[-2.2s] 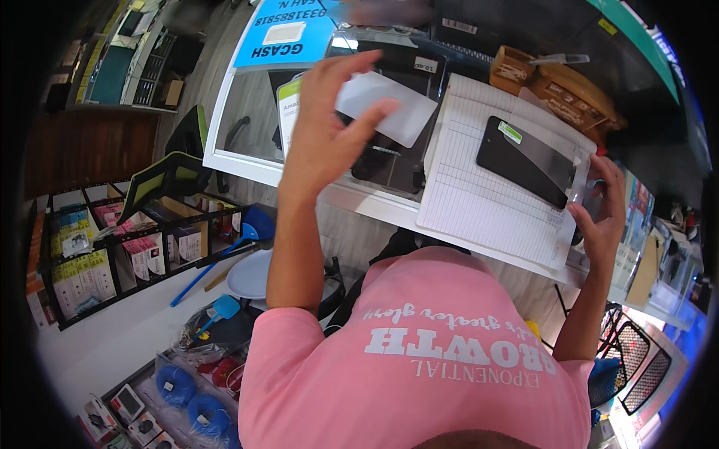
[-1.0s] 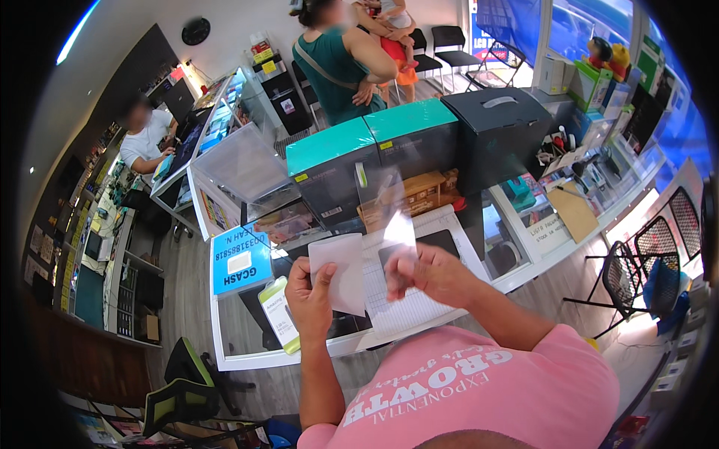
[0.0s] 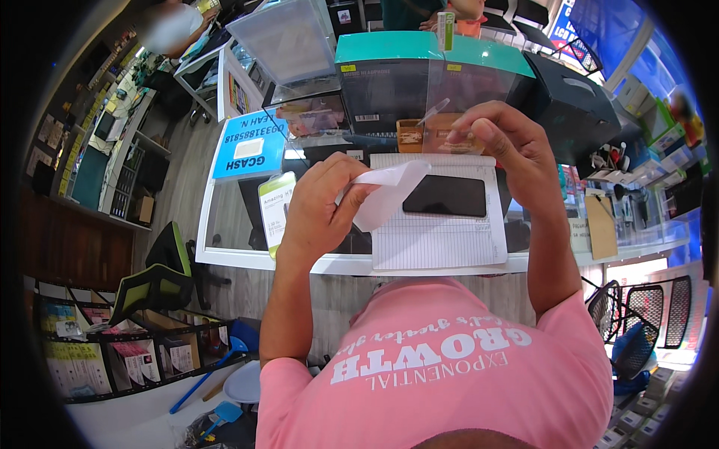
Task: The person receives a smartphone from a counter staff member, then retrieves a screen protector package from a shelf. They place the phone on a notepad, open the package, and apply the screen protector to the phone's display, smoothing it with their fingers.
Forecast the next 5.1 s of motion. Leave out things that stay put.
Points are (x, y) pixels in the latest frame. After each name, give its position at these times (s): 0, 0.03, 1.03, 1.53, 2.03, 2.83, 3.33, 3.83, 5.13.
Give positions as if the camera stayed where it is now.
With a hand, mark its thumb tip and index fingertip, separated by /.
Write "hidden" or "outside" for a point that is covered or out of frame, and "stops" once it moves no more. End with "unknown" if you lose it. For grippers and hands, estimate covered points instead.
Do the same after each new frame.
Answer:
white protective sleeve: (388, 191) (388, 192) (375, 212) (448, 141) (364, 265) (404, 368) (296, 307) hidden hidden
green and white screen protector package: (276, 213) (276, 213) (276, 213) (283, 204) (279, 225) (351, 330) (299, 345) (269, 362) (344, 358)
left hand: (371, 189)/(366, 180) (372, 189)/(366, 180) (373, 176)/(382, 178) (313, 202)/(270, 188) (256, 197)/(291, 187) (313, 319)/(347, 287) (274, 346)/(287, 310) (256, 358)/(260, 345) (332, 369)/(339, 350)
right hand: (481, 129)/(459, 130) (479, 131)/(457, 132) (399, 192)/(389, 165) (463, 155)/(448, 141) (378, 270)/(358, 255) (435, 324)/(424, 330) (322, 312)/(334, 308) (290, 371)/(283, 360) (391, 275)/(390, 272)

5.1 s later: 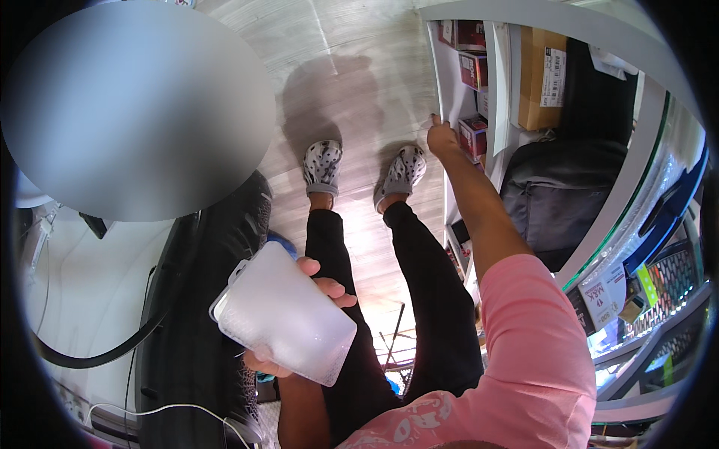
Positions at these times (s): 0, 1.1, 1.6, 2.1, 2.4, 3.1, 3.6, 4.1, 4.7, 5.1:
green and white screen protector package: (285, 314) (238, 383) hidden hidden hidden outside outside outside outside outside
left hand: (242, 357)/(286, 256) (228, 413)/(197, 290) unknown
right hand: (435, 136)/(436, 130) (375, 108)/(372, 111) unknown

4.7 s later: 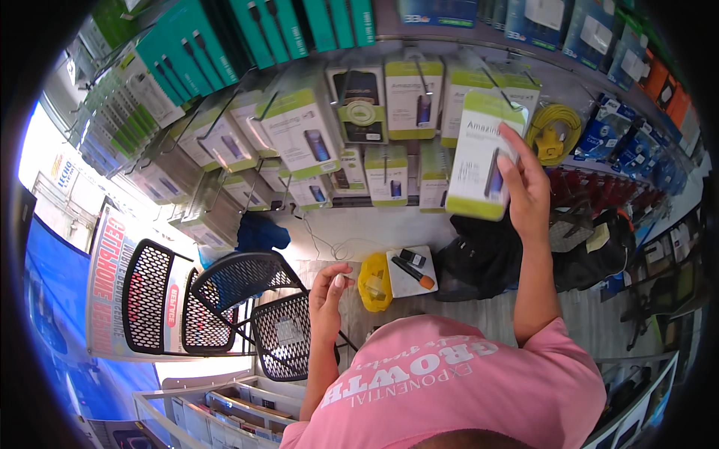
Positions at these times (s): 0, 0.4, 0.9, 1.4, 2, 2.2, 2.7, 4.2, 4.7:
green and white screen protector package: (486, 155) (476, 115) (476, 115) (476, 115) (476, 115) (476, 115) (476, 115) hidden hidden
green and white screen protector package: (301, 135) (301, 135) (295, 131) (267, 171) (469, 230) (510, 251) (615, 272) (665, 381) hidden
left hand: (339, 277)/(344, 266) (356, 241)/(367, 224) (325, 150)/(267, 149) (306, 169)/(232, 179) (465, 240)/(445, 217) (506, 260)/(495, 248) (609, 264)/(607, 269) unknown
right hand: (499, 162)/(499, 129) (478, 219)/(477, 207) (459, 256)/(453, 251) (477, 255)/(469, 251) (481, 249)/(466, 231) (521, 264)/(502, 256) (615, 291)/(612, 290) (638, 418)/(633, 427) unknown

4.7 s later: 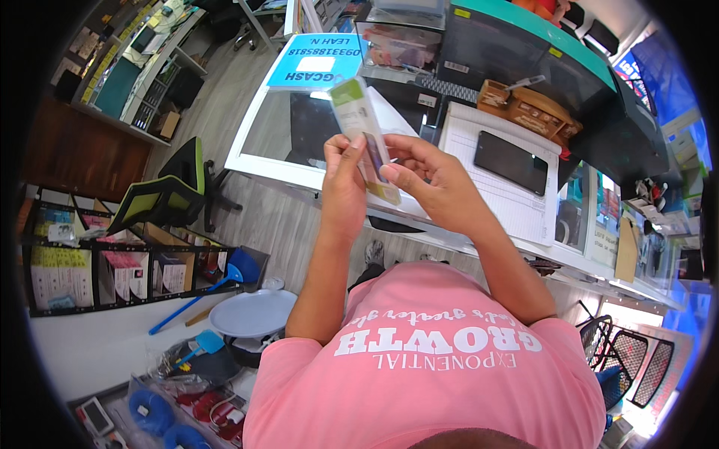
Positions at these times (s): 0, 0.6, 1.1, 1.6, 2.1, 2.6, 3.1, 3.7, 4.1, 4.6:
green and white screen protector package: (365, 140) (315, 115) (303, 105) (289, 104) (300, 107) stops
pink and green wipe packet: hidden (327, 140) (314, 132) (349, 122) (373, 141) (396, 155) (354, 146) (298, 124) (313, 123) (380, 128)
torn green packet strip: hidden hidden hidden hidden hidden hidden hidden (316, 168) (324, 149) (324, 149)
left hand: (344, 139)/(352, 139) (290, 114)/(318, 108) (284, 112)/(300, 106) (302, 102)/(276, 96) (376, 141)/(375, 137) (405, 144)/(398, 154) (364, 135)/(361, 145) (303, 112)/(313, 120) (308, 114)/(319, 121) (376, 119)/(382, 122)
right hand: (389, 169)/(385, 140) (352, 129)/(348, 115) (320, 146)/(332, 143) (363, 132)/(361, 134) (394, 157)/(399, 154) (420, 159)/(421, 151) (377, 150)/(382, 151) (331, 167)/(333, 165) (331, 125)/(331, 118) (506, 156)/(497, 153)

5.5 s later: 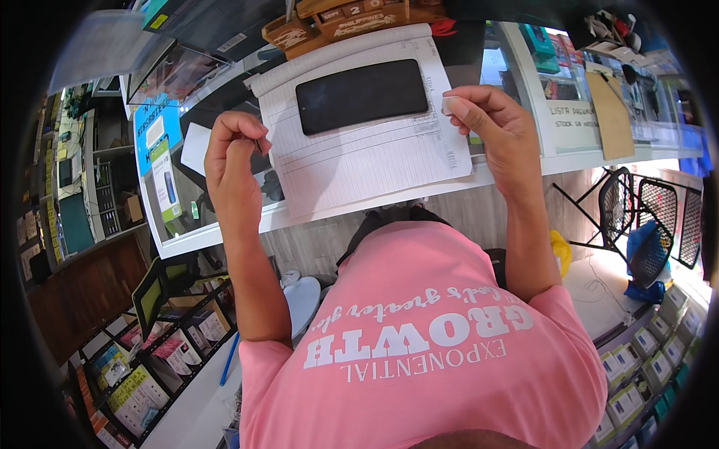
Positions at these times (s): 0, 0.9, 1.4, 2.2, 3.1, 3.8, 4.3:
small white cleaning wipe: (447, 107) (458, 93) (454, 95) (362, 82) (347, 116) (405, 99) (326, 116)
left hand: (250, 139)/(260, 135) (313, 135)/(308, 128) (278, 137)/(259, 103) (330, 145)/(312, 85) (332, 145)/(312, 81) (329, 155)/(310, 83) (331, 148)/(313, 82)
right hand: (457, 102)/(448, 99) (464, 94)/(459, 86) (460, 95)/(454, 86) (382, 108)/(372, 90) (371, 120)/(354, 104) (410, 124)/(394, 100) (356, 138)/(343, 116)

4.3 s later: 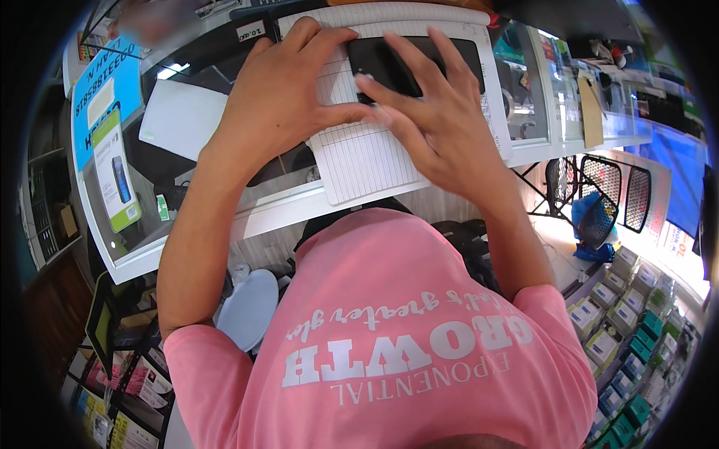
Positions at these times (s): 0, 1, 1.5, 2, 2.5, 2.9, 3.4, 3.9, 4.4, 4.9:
small white cleaning wipe: (363, 80) (368, 60) (370, 46) (360, 58) (376, 69) (416, 64) (414, 64) (413, 65) (417, 70) (449, 67)
left hand: (361, 118)/(353, 37) (364, 116)/(344, 30) (363, 119)/(348, 33) (361, 116)/(350, 30) (359, 99)/(349, 40) (339, 61)/(330, 51) (340, 60)/(318, 56) (340, 59)/(317, 53) (359, 120)/(361, 38) (360, 119)/(358, 40)
right hand: (401, 109)/(384, 83) (393, 80)/(366, 63) (401, 77)/(378, 61) (406, 80)/(377, 66) (411, 80)/(386, 69) (446, 83)/(421, 66) (441, 83)/(416, 65) (441, 83)/(416, 67) (444, 98)/(425, 75) (448, 103)/(438, 80)

